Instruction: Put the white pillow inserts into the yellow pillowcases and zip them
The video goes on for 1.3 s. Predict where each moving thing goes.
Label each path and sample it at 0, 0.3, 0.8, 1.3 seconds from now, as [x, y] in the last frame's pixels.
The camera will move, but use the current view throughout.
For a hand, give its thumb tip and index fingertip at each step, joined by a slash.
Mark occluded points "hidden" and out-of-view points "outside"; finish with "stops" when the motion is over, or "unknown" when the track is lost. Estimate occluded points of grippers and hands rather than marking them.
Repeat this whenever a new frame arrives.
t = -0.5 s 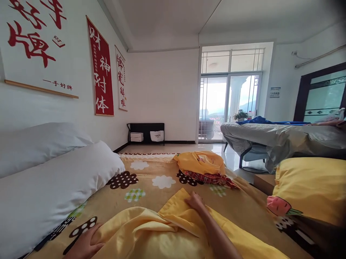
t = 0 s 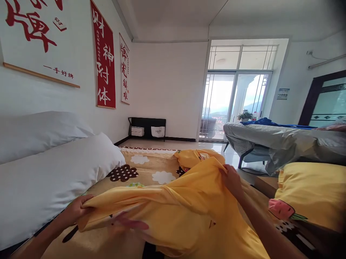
yellow zippered pillowcase: [181, 209] [197, 197] [201, 212] [214, 221]
right hand: [220, 169]/[219, 168] [255, 159]/[258, 160] [264, 160]/[266, 158] [266, 156]/[261, 150]

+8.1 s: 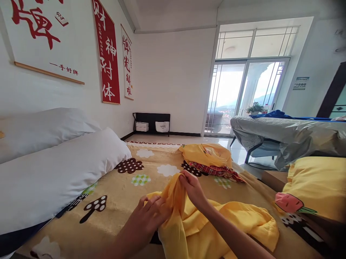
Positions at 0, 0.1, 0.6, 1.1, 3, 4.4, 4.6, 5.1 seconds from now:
yellow zippered pillowcase: [201, 224] [201, 228] [200, 226] [207, 216] [181, 191] [201, 204] [199, 205] [193, 201]
left hand: [158, 214]/[170, 211] [162, 221]/[168, 221] [158, 217]/[163, 217] [154, 201]/[152, 207] [114, 192]/[108, 200] [132, 221]/[130, 234] [134, 218]/[132, 232] [126, 196]/[128, 199]
right hand: [179, 175]/[179, 182] [176, 178]/[176, 185] [174, 180]/[173, 186] [167, 216]/[161, 213] [237, 161]/[233, 159] unknown

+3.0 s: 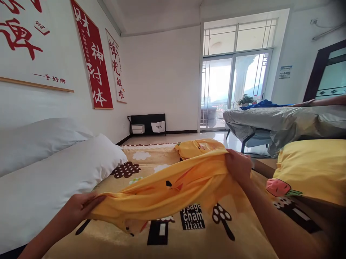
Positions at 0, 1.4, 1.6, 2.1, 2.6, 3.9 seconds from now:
yellow zippered pillowcase: [173, 189] [192, 200] [190, 200] [185, 197] [194, 201] [175, 203]
left hand: [105, 198]/[100, 207] [123, 225]/[122, 238] [126, 222]/[124, 236] [119, 200]/[122, 204] [165, 222]/[168, 211] [120, 174]/[119, 179]

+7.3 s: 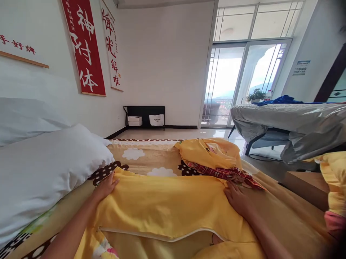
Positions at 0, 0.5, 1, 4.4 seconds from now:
yellow zippered pillowcase: [173, 216] [173, 212] [175, 206] [176, 231]
left hand: [118, 178]/[115, 171] [124, 172]/[120, 167] [128, 170]/[125, 166] [104, 225]/[110, 206]
right hand: [227, 189]/[224, 185] [223, 179]/[225, 176] [219, 172]/[222, 172] [245, 231]/[238, 214]

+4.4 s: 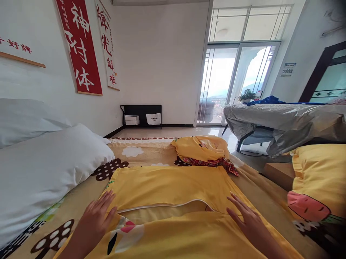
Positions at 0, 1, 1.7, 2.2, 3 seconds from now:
yellow zippered pillowcase: [173, 212] [173, 200] [173, 211] stops
left hand: [112, 210]/[116, 195] [131, 174]/[129, 168] [121, 201]/[124, 192] [154, 217]/[157, 199] [171, 200]/[176, 193]
right hand: [228, 209]/[224, 198] [213, 173]/[215, 168] [232, 202]/[229, 192] [199, 205]/[194, 193] [172, 224]/[161, 217]

